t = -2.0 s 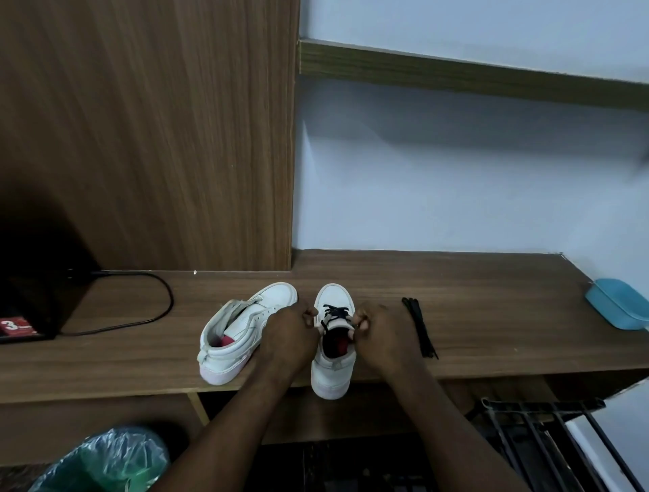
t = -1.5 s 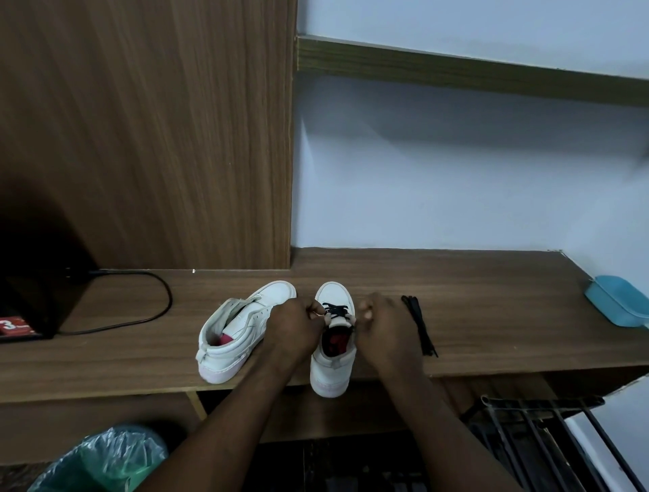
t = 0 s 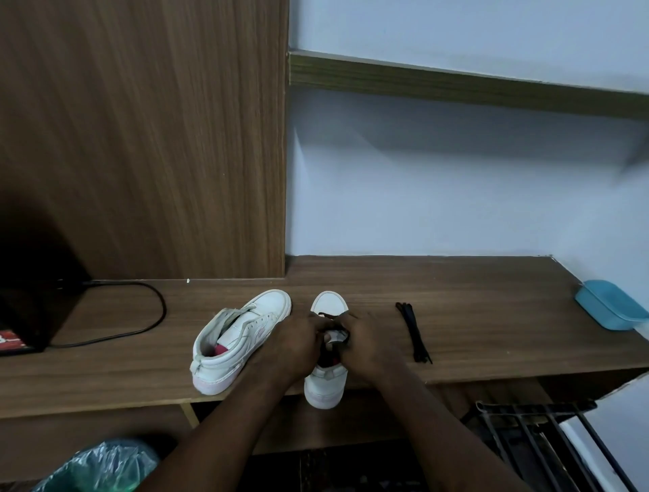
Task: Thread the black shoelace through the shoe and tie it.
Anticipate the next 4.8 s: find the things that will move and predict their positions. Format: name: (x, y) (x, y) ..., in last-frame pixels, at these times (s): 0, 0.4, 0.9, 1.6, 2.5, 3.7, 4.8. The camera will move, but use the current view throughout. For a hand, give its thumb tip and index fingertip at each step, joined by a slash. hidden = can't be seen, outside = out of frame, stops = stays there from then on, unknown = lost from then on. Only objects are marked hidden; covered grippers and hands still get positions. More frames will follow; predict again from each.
white sneaker: (328, 350) (328, 349) (331, 349) (330, 351) (327, 351) (337, 345) (342, 333)
black shoelace: (331, 326) (331, 321) (331, 320) (331, 322) (327, 322) (339, 308) (339, 308)
black shoelace: (414, 332) (414, 332) (414, 332) (414, 332) (414, 332) (415, 325) (402, 324)
left hand: (325, 335)/(341, 323) (321, 320)/(308, 333) (318, 319)/(310, 329) (317, 338)/(313, 335) (317, 334)/(321, 329) (325, 328)/(313, 323) (337, 324)/(325, 327)
right hand: (333, 340)/(332, 326) (344, 329)/(352, 339) (346, 327)/(348, 330) (345, 343)/(345, 332) (340, 340)/(338, 332) (426, 345)/(440, 350) (411, 352)/(415, 348)

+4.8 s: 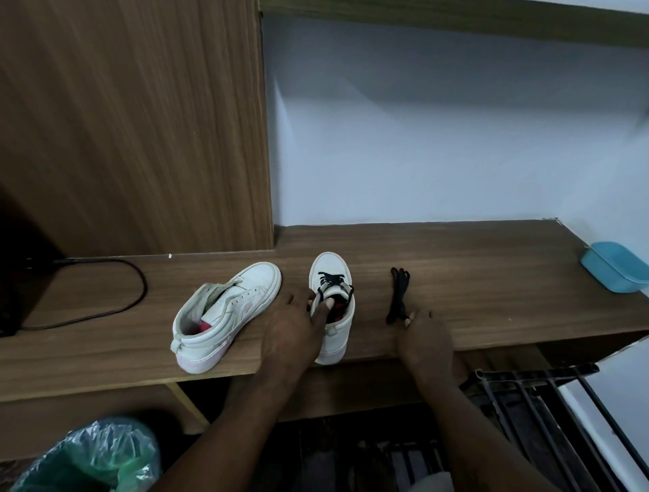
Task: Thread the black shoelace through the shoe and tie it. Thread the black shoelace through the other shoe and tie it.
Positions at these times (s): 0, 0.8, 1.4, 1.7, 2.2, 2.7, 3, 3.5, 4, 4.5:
white sneaker: (221, 315) (235, 302) (236, 326) (235, 325) (241, 323) (247, 332) (249, 335) (248, 332) (252, 334) (260, 334)
black shoelace: (399, 295) (399, 291) (365, 293) stops
left hand: (328, 297)/(315, 301) (235, 315)/(232, 300) (219, 286)/(224, 284) (224, 340)/(245, 295) (234, 311)/(239, 305) (252, 296)/(253, 292) (239, 332)/(249, 300) (246, 307)/(245, 306) (253, 313)/(254, 290) (258, 296)/(245, 300)
right hand: (408, 325)/(412, 320) (334, 259)/(327, 253) (266, 287)/(265, 278) (277, 293)/(276, 292) (280, 293)/(268, 284) (281, 296)/(269, 288) (279, 298)/(267, 290) stops

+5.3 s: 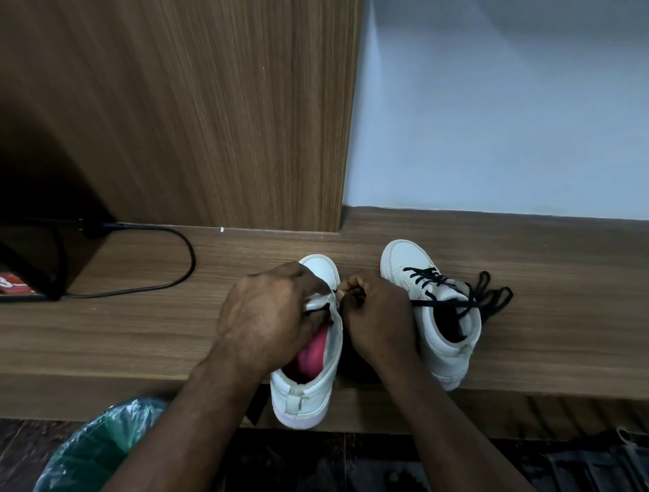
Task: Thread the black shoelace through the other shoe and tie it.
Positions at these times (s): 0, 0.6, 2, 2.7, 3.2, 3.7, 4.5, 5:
black shoelace: (483, 298) (478, 298) (478, 297) (470, 296) (460, 299) (454, 298) stops
left hand: (327, 308)/(327, 289) (322, 304)/(312, 294) (319, 285)/(319, 295) (308, 284)/(309, 286) (275, 268)/(282, 273) (295, 287)/(296, 281) (278, 288)/(283, 299) (276, 284)/(295, 291)
right hand: (347, 300)/(338, 297) (340, 296)/(333, 296) (340, 287)/(330, 279) (332, 286)/(326, 275) (321, 252)/(318, 242) (311, 265)/(309, 269) (307, 278)/(305, 282) (314, 287)/(311, 290)

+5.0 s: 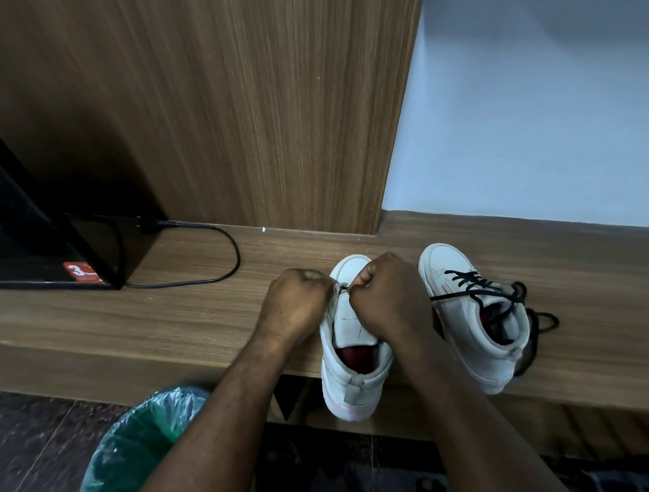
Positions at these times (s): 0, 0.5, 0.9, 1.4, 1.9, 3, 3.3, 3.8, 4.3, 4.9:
black shoelace: (509, 297) (507, 298) (482, 293) (482, 291) (474, 289) (357, 290) (354, 290) (350, 289) (360, 292) (350, 292)
left hand: (329, 281)/(346, 289) (333, 286)/(342, 288) (267, 249)/(273, 247) (336, 283)/(332, 282) (292, 281)/(285, 277) (321, 276)/(324, 273) (283, 264)/(283, 256) (289, 269)/(283, 264) (337, 285)/(347, 282) (321, 270)/(328, 269)
right hand: (362, 285)/(359, 288) (353, 289)/(349, 293) (350, 292)/(354, 293) (360, 297)/(356, 286) (376, 297)/(365, 287) (364, 292)/(360, 284) (367, 293)/(362, 286) (364, 292)/(359, 284) (364, 292)/(362, 283) (359, 280)/(366, 275)

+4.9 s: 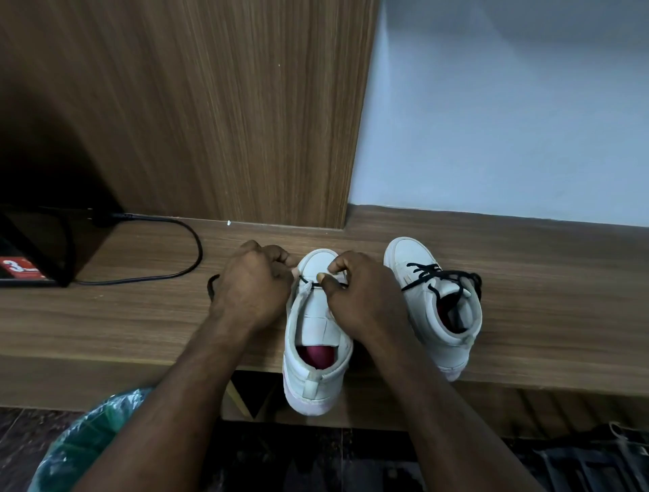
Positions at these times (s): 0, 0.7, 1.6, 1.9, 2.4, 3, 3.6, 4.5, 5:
black shoelace: (314, 284) (344, 289) hidden hidden hidden hidden (399, 236) (326, 277) (321, 286)
left hand: (285, 262)/(292, 262) (262, 230)/(285, 216) unknown
right hand: (323, 272)/(330, 267) (409, 200)/(398, 197) unknown

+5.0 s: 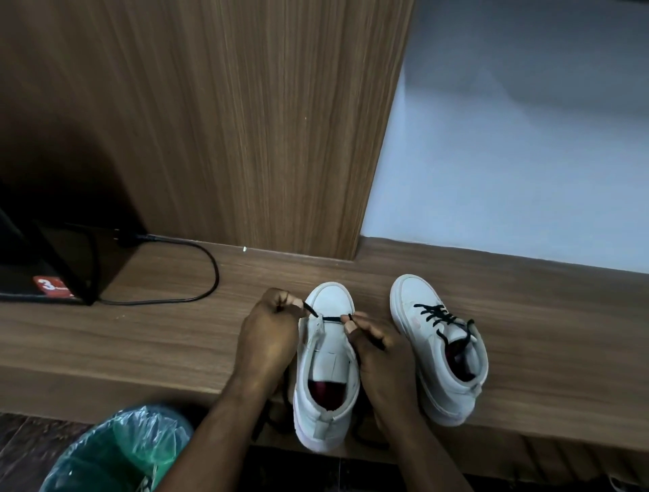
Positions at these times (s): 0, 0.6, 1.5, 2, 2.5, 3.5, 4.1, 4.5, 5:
black shoelace: (332, 319) (405, 278) hidden hidden hidden hidden hidden hidden hidden
left hand: (297, 304)/(302, 301) (350, 45)/(357, 62) unknown
right hand: (348, 325)/(345, 319) (422, 129)/(415, 111) unknown

